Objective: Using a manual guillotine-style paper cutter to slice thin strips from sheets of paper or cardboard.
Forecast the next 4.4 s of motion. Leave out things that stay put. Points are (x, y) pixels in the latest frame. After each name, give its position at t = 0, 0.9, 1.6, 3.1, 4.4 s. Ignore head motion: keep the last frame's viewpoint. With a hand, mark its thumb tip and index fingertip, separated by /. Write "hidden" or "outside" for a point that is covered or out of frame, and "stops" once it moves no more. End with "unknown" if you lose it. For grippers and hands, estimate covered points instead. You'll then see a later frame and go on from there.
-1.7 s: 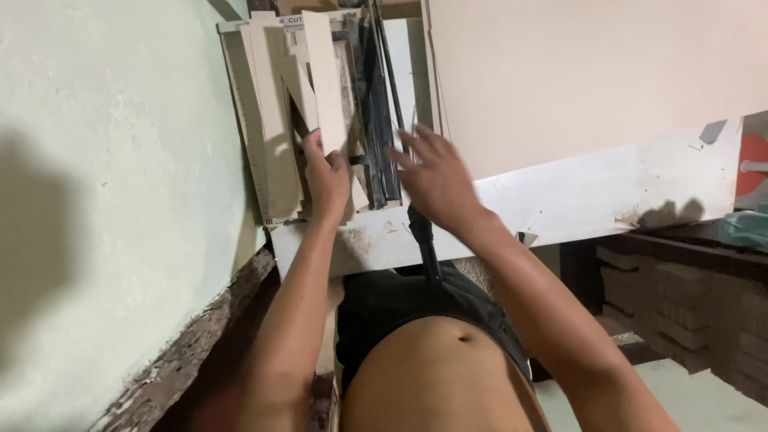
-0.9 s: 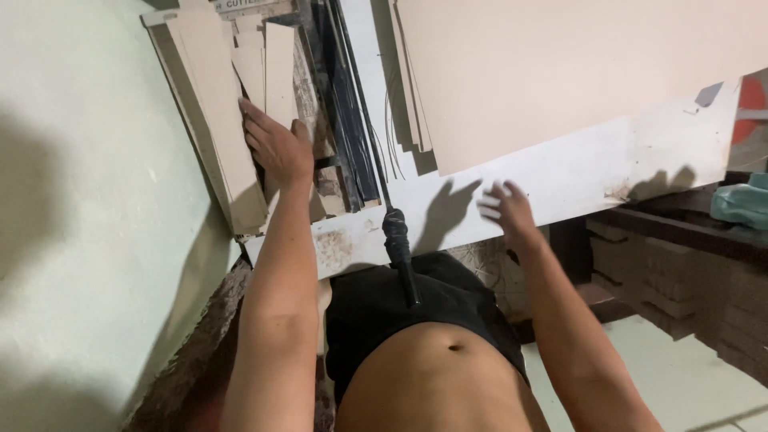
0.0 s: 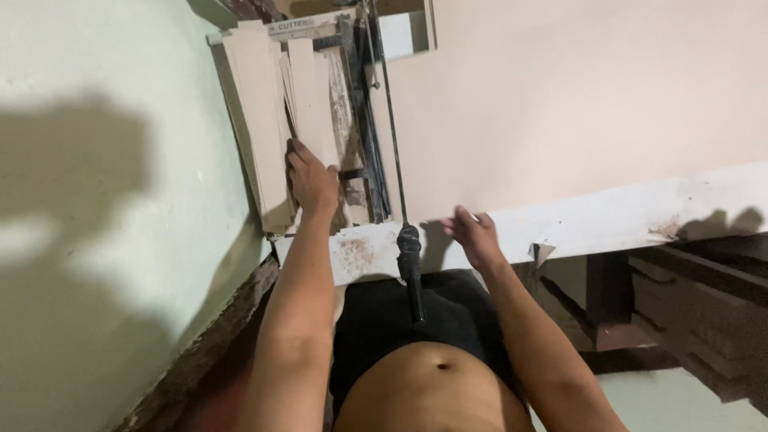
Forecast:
large beige cardboard sheet: (570, 96) (518, 119) (491, 113) (511, 147) (517, 147)
left hand: (331, 166)/(292, 142) (379, 179)/(369, 116) (376, 144)/(385, 139) (385, 191)/(367, 122) (329, 202)/(332, 204)
right hand: (457, 207)/(463, 215) (376, 274)/(425, 217) (422, 252)/(426, 221) (444, 189)/(446, 196) (483, 196)/(487, 206)

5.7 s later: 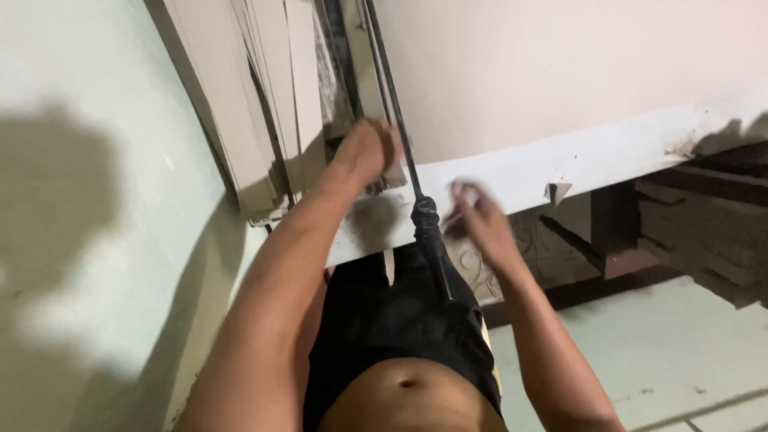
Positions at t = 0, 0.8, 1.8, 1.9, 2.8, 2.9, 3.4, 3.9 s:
cutter blade arm with black handle: (418, 190) (418, 190) (418, 190) (418, 190) (418, 190) (418, 190) (398, 155) (413, 187)
large beige cardboard sheet: (570, 66) (540, 73) (558, 67) (553, 60) (544, 69) (545, 72) (550, 68) (550, 68)
beige cardboard strip: (365, 72) (300, 82) hidden hidden hidden hidden hidden hidden
beige cardboard strip: hidden hidden hidden hidden hidden hidden (371, 74) (346, 76)
left hand: (392, 137)/(387, 117) (364, 154)/(359, 72) (368, 158)/(388, 151) (372, 154)/(394, 143) (385, 144)/(360, 57) (377, 146)/(354, 58) (373, 140)/(356, 60) (371, 161)/(366, 165)
right hand: (458, 189)/(459, 183) (455, 141)/(448, 165) (491, 132)/(492, 143) (487, 131)/(484, 143) (449, 137)/(444, 162) (446, 152)/(439, 159) (404, 222)/(419, 185) (497, 130)/(504, 143)

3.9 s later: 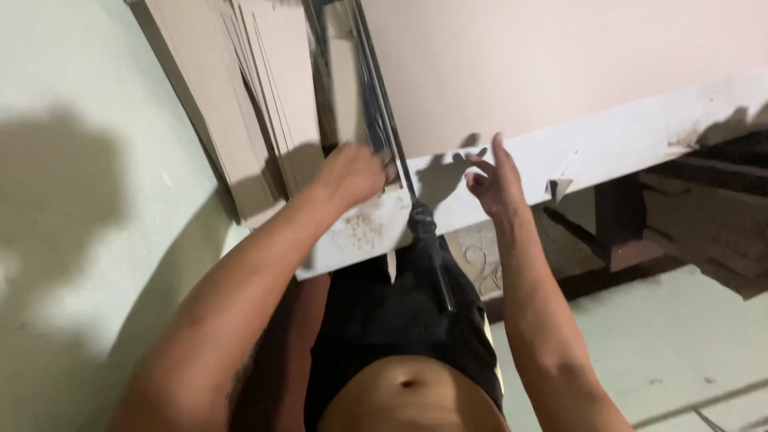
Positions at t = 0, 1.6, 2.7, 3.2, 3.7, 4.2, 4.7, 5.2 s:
cutter blade arm with black handle: (413, 196) (413, 196) (404, 177) (414, 195) stops
large beige cardboard sheet: (558, 62) (558, 62) (558, 62) (558, 62) (537, 81) (536, 86) (549, 79) (549, 72)
beige cardboard strip: hidden hidden (374, 103) (363, 89) (294, 86) hidden hidden hidden
beige cardboard strip: hidden hidden hidden hidden hidden hidden (363, 82) (290, 89)
left hand: (372, 168)/(367, 171) (380, 179)/(383, 190) (358, 150)/(359, 74) (354, 133)/(355, 137) (366, 164)/(366, 123) (372, 161)/(358, 81) (384, 132)/(374, 103) (329, 192)/(332, 183)
right hand: (496, 134)/(505, 144) (476, 150)/(483, 152) (403, 238)/(423, 196) (471, 180)/(459, 197) (468, 161)/(468, 165) (428, 225)/(446, 180) (426, 255)/(440, 207) (489, 160)/(494, 172)

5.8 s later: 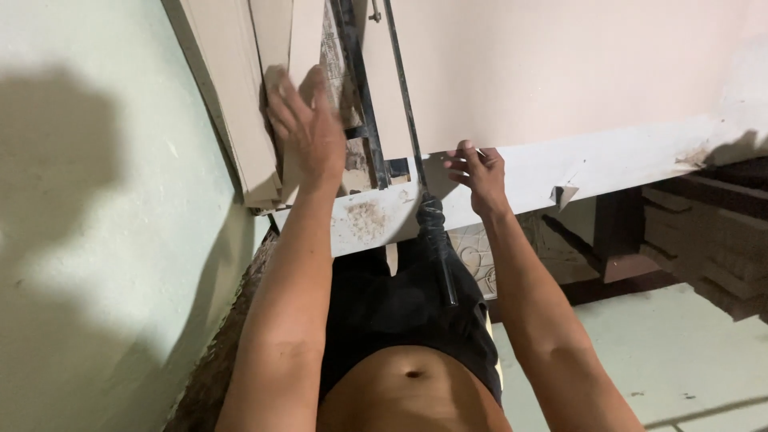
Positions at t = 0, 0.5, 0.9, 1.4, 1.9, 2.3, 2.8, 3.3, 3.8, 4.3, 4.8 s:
cutter blade arm with black handle: (424, 186) (424, 186) (410, 166) (426, 184) (426, 184) (426, 184) (418, 174) (423, 187) stops
large beige cardboard sheet: (552, 70) (558, 89) (572, 78) (572, 78) (572, 74) (553, 78) (558, 76) (567, 70) (567, 70) (546, 78) (540, 86)
beige cardboard strip: (300, 72) (305, 91) (305, 91) (305, 91) hidden hidden hidden hidden hidden hidden hidden
beige cardboard strip: hidden hidden (388, 86) (347, 70) (290, 70) (287, 77) hidden hidden hidden hidden hidden
beige cardboard strip: hidden hidden hidden hidden hidden hidden hidden (387, 66) (304, 68) (298, 61) hidden
left hand: (326, 118)/(322, 61) (375, 137)/(375, 61) (372, 132)/(377, 64) (367, 174)/(371, 180) (304, 102)/(312, 75) (396, 140)/(381, 65) (385, 147)/(377, 64) (399, 148)/(404, 123) (329, 173)/(330, 182) (378, 140)/(383, 106) (385, 139)/(372, 58)
right hand: (467, 139)/(459, 150) (443, 173)/(449, 164) (411, 224)/(429, 184) (479, 179)/(481, 170) (523, 136)/(519, 146) (482, 141)/(472, 151) (405, 245)/(435, 187) (454, 206)/(452, 176) (450, 154)/(442, 150) (493, 157)/(494, 164) (477, 160)/(469, 176)

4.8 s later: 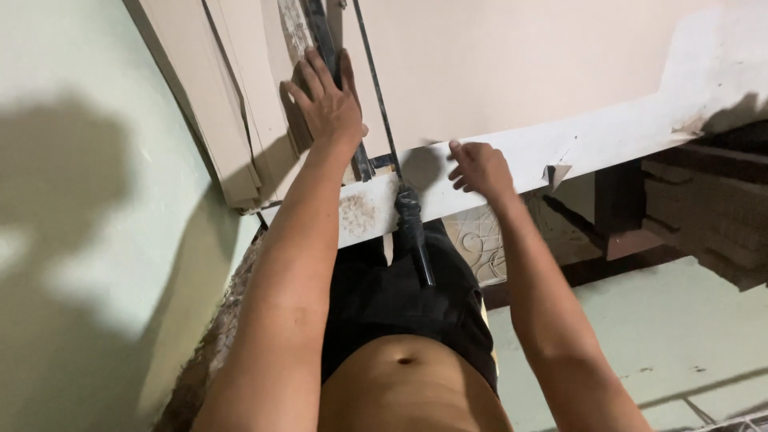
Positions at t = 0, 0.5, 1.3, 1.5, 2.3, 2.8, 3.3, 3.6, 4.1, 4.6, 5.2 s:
cutter blade arm with black handle: (400, 178) (395, 157) (402, 175) (402, 175) (392, 175) (401, 176) stops
large beige cardboard sheet: (510, 62) (517, 54) (497, 57) (497, 51) (502, 43) (502, 43) (502, 43) (502, 43) (502, 43) (679, 37) (593, 73)
beige cardboard strip: hidden (364, 70) (286, 54) (283, 58) hidden hidden hidden hidden hidden hidden hidden
beige cardboard strip: hidden hidden hidden hidden (359, 74) (293, 67) (287, 57) (290, 46) (267, 55) (254, 42) (258, 48)
left hand: (362, 130)/(339, 48) (362, 130)/(344, 49) (337, 148)/(343, 126) (375, 130)/(354, 50) (353, 117)/(344, 45) (333, 170)/(336, 179) (295, 108)/(284, 71) (312, 115)/(280, 49) (295, 76)/(306, 71) (245, 85)/(248, 69) (272, 116)/(267, 78)
right hand: (452, 144)/(447, 161) (394, 213)/(409, 179) (455, 145)/(455, 153) (451, 127)/(445, 137) (393, 236)/(419, 183) (425, 230)/(429, 187) (488, 217)/(493, 181) (501, 205)/(508, 170) (520, 138)/(528, 135) outside (643, 45)/(634, 24)

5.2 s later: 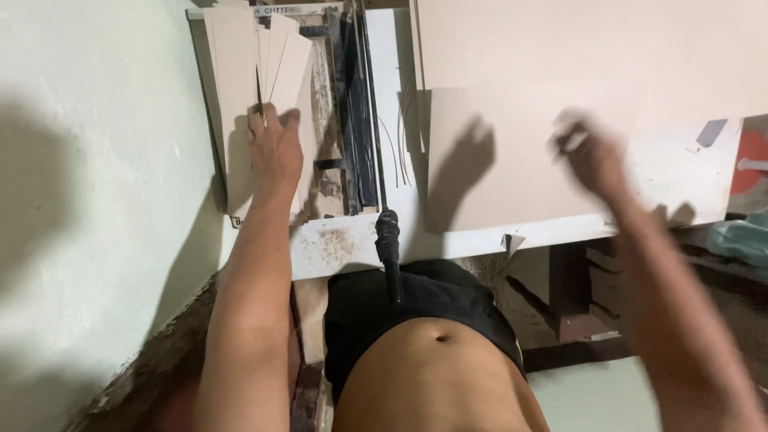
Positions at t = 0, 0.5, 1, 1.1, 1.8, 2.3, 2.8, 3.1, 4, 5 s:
large beige cardboard sheet: (534, 156) (531, 139) (470, 139) (465, 127) (460, 134) (472, 135) (472, 135) (465, 137) (469, 139) (452, 135)
beige cardboard strip: hidden hidden hidden hidden hidden (365, 127) (343, 109) (285, 90) hidden hidden
beige cardboard strip: hidden hidden hidden hidden hidden hidden hidden hidden (370, 125) (295, 88)
left hand: (289, 140)/(292, 113) (305, 152)/(300, 124) (336, 175)/(339, 149) (342, 177)/(343, 150) (352, 169)/(349, 101) (352, 163)/(352, 104) (342, 190)/(340, 196) (322, 173)/(332, 164) (360, 172)/(358, 108) (337, 162)/(343, 147)
right hand: (567, 142)/(560, 127) (497, 205)/(493, 212) (441, 210)/(446, 219) (431, 198)/(433, 209) (402, 183)/(408, 183) (370, 246)/(390, 213) (456, 180)/(468, 188) (445, 190)/(446, 194) (375, 237)/(395, 213) (436, 199)/(439, 204)

